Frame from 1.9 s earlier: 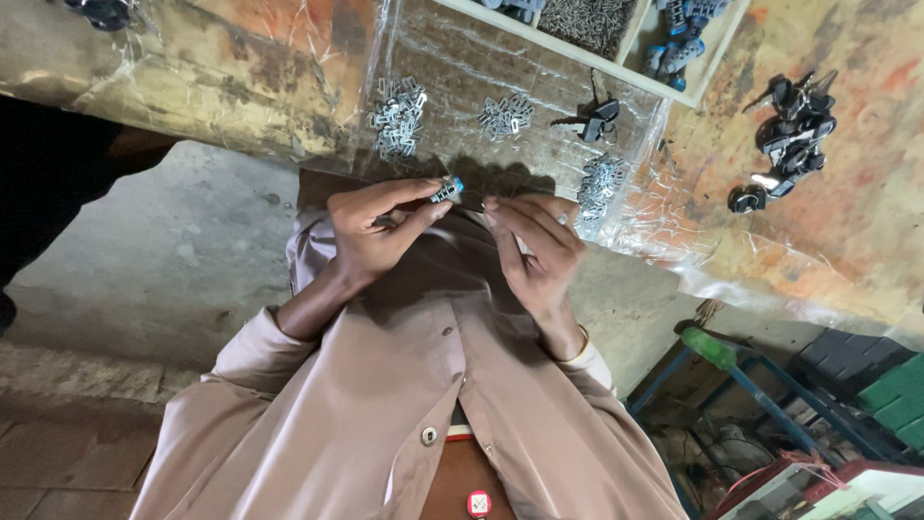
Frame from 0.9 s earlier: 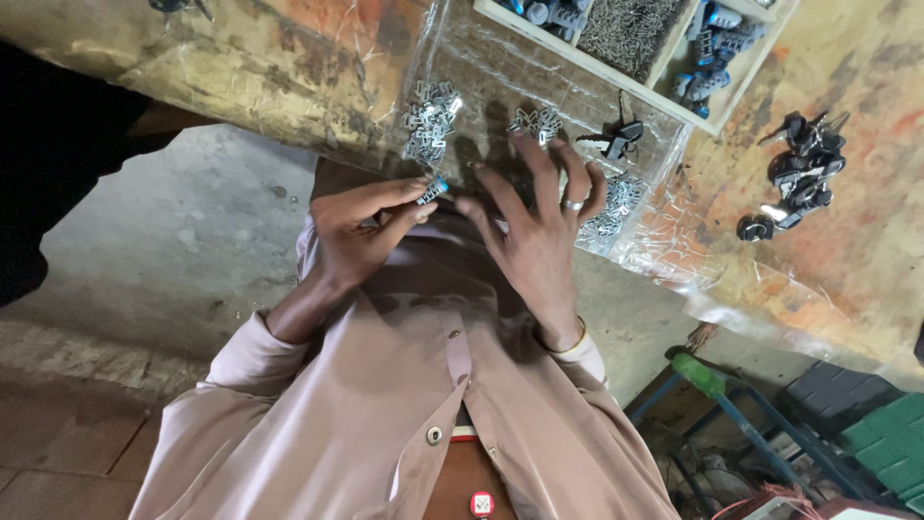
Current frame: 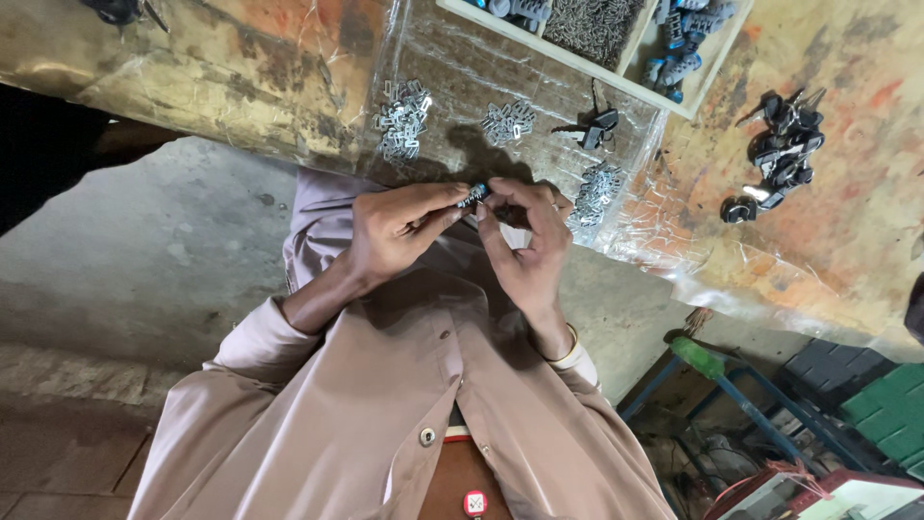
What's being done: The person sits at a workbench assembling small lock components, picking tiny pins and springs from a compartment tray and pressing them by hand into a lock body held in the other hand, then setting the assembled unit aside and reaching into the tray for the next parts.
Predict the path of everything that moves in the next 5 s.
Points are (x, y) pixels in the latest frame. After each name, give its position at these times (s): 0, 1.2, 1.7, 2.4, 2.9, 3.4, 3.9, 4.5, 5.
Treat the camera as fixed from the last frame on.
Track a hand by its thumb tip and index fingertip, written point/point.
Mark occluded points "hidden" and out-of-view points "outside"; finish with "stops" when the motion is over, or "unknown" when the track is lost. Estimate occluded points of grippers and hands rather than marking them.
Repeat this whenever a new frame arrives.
blue-tipped lock cylinder: (472, 196) (452, 188) (458, 191) (408, 182) (454, 195) (471, 201) (479, 203) (475, 208) (468, 200)
left hand: (457, 210)/(460, 188) (442, 205)/(439, 180) (439, 206)/(441, 188) (401, 201)/(393, 179) (445, 208)/(440, 187) (458, 215)/(458, 192) (455, 219)/(465, 200) (462, 221)/(459, 200) (459, 214)/(456, 193)
right hand: (483, 213)/(497, 185) (472, 225)/(475, 214) (461, 208)/(476, 198) (443, 216)/(452, 180) (498, 205)/(512, 182) (492, 234)/(497, 226) (484, 222)/(500, 201) (521, 232)/(559, 203) (506, 246)/(511, 241)

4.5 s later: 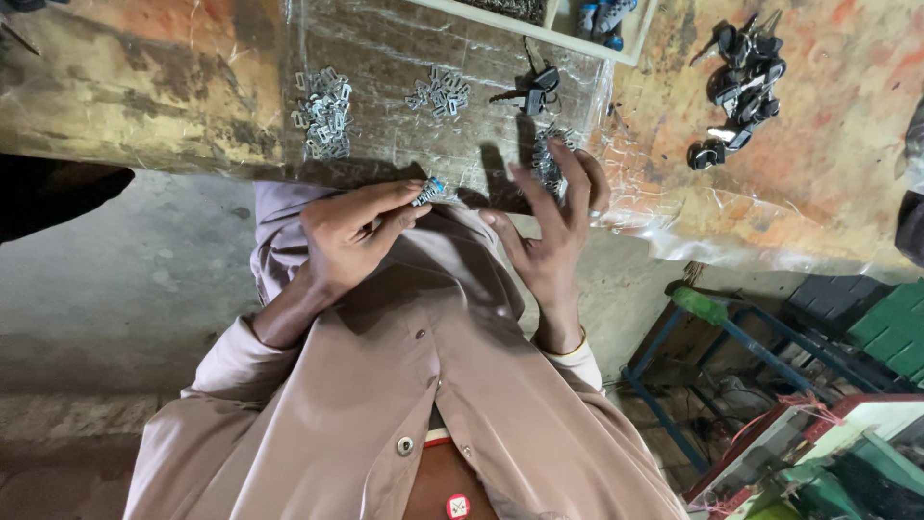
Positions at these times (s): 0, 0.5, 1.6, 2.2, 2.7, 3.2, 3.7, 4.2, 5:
blue-tipped lock cylinder: (429, 192) (420, 185) (439, 217) (428, 188) (436, 203) hidden hidden hidden hidden
black-headed key set on ring: (536, 90) (536, 90) (536, 90) (533, 187) (503, 206) outside hidden hidden hidden
black-headed key set on ring: hidden hidden hidden hidden hidden hidden (707, 102) (677, 86) (671, 130)
left hand: (417, 208)/(410, 187) (414, 202)/(405, 179) (430, 232)/(436, 214) (408, 181)/(425, 169) (442, 214)/(428, 186) (437, 197)/(426, 163) (418, 158)/(422, 118) (540, 13)/outside outside
right hand: (482, 210)/(516, 174) (468, 228)/(471, 222) (438, 216)/(450, 195) (526, 173)/(543, 149) (469, 208)/(458, 192) outside (716, 118)/(728, 93) (689, 87)/(694, 66) (664, 94)/(669, 116)

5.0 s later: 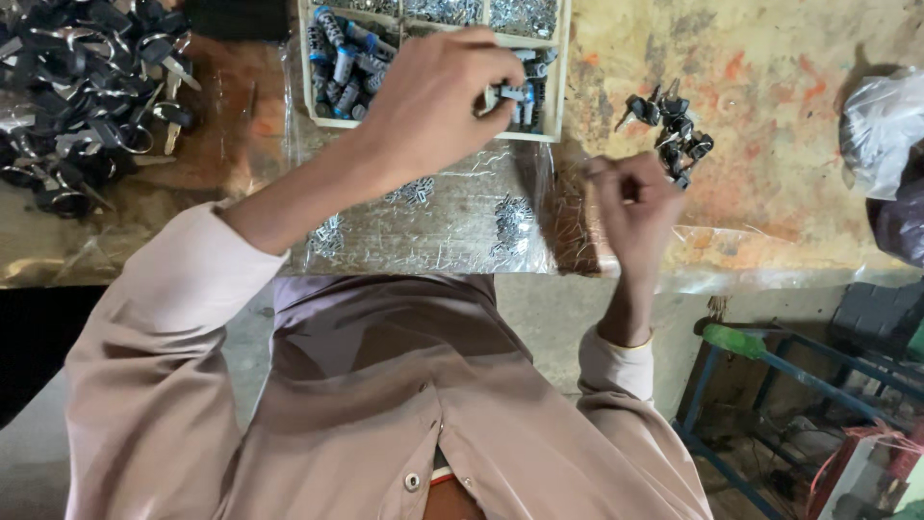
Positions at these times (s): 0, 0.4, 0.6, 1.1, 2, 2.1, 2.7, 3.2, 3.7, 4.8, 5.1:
blue-tipped lock cylinder: (504, 94) (439, 80) (436, 74) (425, 56) (427, 65) (433, 61) (427, 73) (431, 55) (426, 68) stops
black-headed key set on ring: (624, 185) (500, 165) stops
left hand: (508, 99)/(513, 84) (437, 90)/(441, 63) (429, 88)/(434, 59) (421, 72)/(419, 39) (428, 78)/(422, 53) (429, 79)/(421, 56) (427, 80)/(421, 59) (423, 74)/(419, 46) (429, 76)/(420, 49) stops
right hand: (601, 160)/(610, 176) (496, 181)/(505, 148) (486, 125)/(487, 105) (462, 75)/(462, 57) (449, 70)/(447, 52) (467, 55)/(472, 38) (442, 87)/(431, 58) (466, 58)/(472, 47) (443, 70)/(434, 55) (443, 57)/(445, 50) (443, 58)/(448, 52)

